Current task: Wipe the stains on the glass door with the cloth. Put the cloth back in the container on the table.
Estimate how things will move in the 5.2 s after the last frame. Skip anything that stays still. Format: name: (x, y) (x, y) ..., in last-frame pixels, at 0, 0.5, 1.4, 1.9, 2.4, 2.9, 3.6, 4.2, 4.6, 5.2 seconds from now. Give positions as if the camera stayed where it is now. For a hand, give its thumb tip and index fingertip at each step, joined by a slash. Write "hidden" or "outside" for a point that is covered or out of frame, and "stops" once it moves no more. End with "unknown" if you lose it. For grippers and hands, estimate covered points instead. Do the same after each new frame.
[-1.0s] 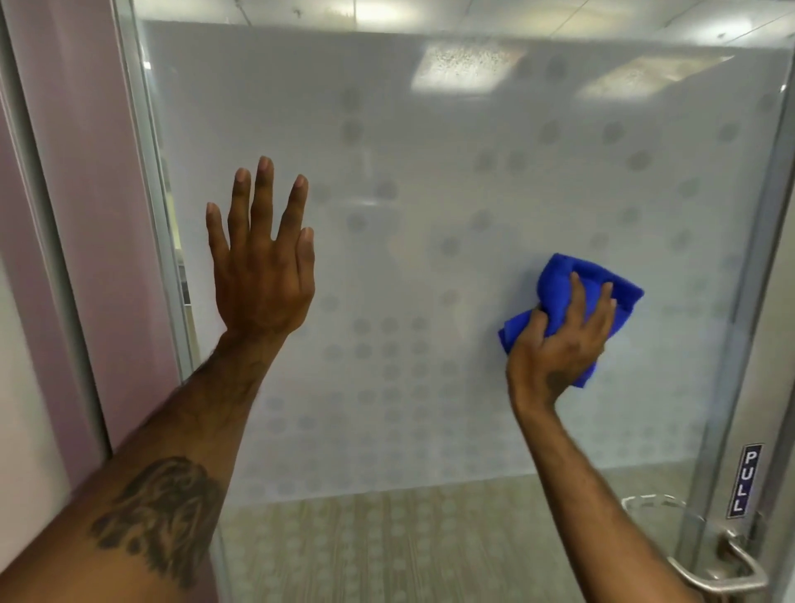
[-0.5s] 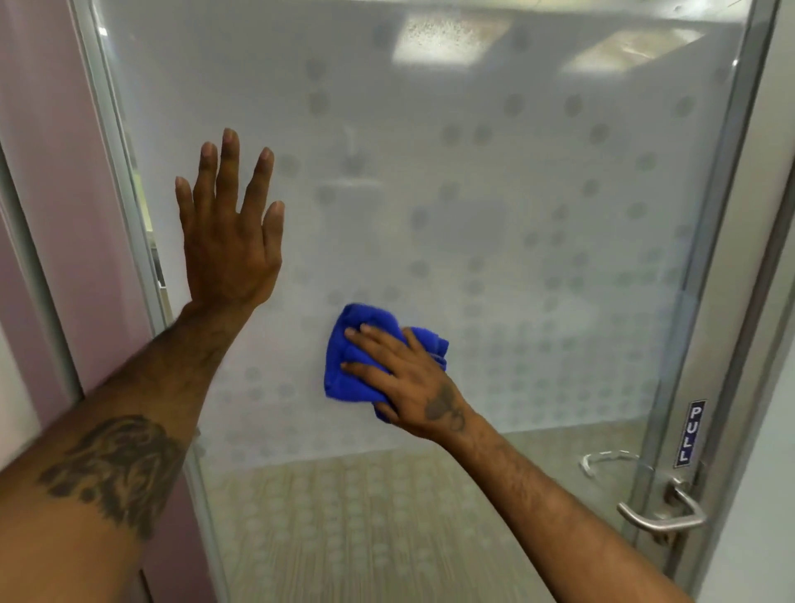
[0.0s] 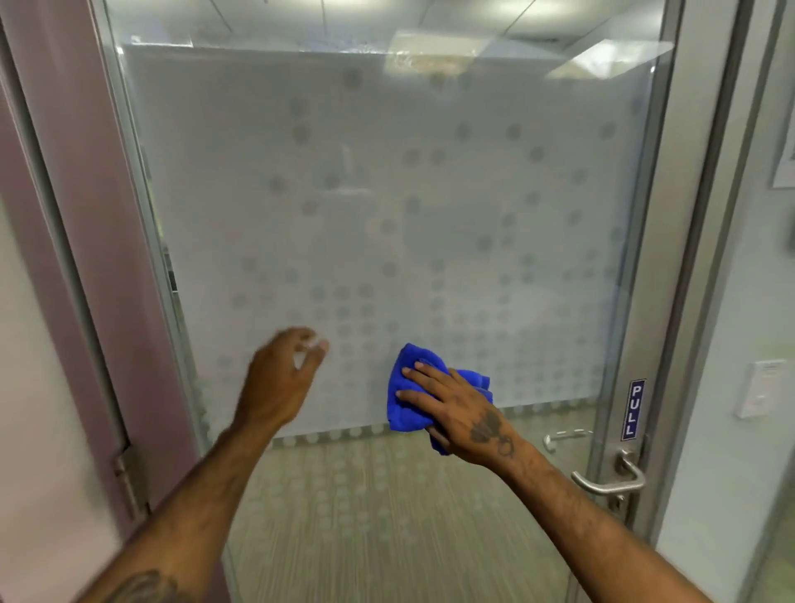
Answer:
blue microfiber cloth: (430, 395) (416, 444) (465, 477) (502, 481) (722, 586) outside hidden hidden hidden hidden
left hand: (321, 346)/(316, 340) (417, 429)/(416, 405) (456, 448)/(456, 433) (497, 455)/(490, 435) (724, 567)/(695, 524) outside unknown
right hand: (429, 427)/(403, 390) (432, 476)/(396, 392) (485, 433)/(467, 441) (517, 454)/(515, 449) (750, 565)/(761, 561) outside unknown

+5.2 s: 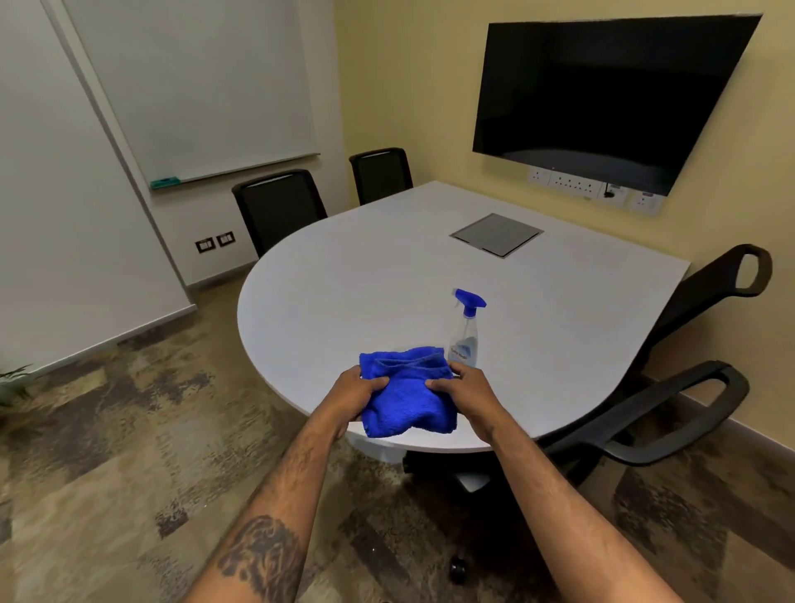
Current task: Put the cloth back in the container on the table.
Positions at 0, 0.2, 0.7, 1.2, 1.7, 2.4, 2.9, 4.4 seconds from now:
blue microfiber cloth: (407, 392) (416, 371) (425, 364) (426, 380) (426, 391) stops
clear spray bottle with blue trigger head: (465, 336) (465, 336) (465, 336) (465, 336) (465, 336) (465, 336) (466, 336) (417, 338)
left hand: (383, 379)/(388, 369) (395, 360)/(399, 352) (415, 361)/(400, 348) (412, 382)/(404, 370) (421, 383)/(400, 368) (424, 369)/(409, 360) (424, 385)/(401, 361) (425, 387)/(402, 364)
right hand: (427, 384)/(427, 367) (436, 369)/(435, 350) (440, 361)/(453, 338) (444, 373)/(444, 350) (438, 374)/(436, 379) (447, 347)/(450, 348) (456, 326)/(473, 318) (414, 328)/(418, 317)

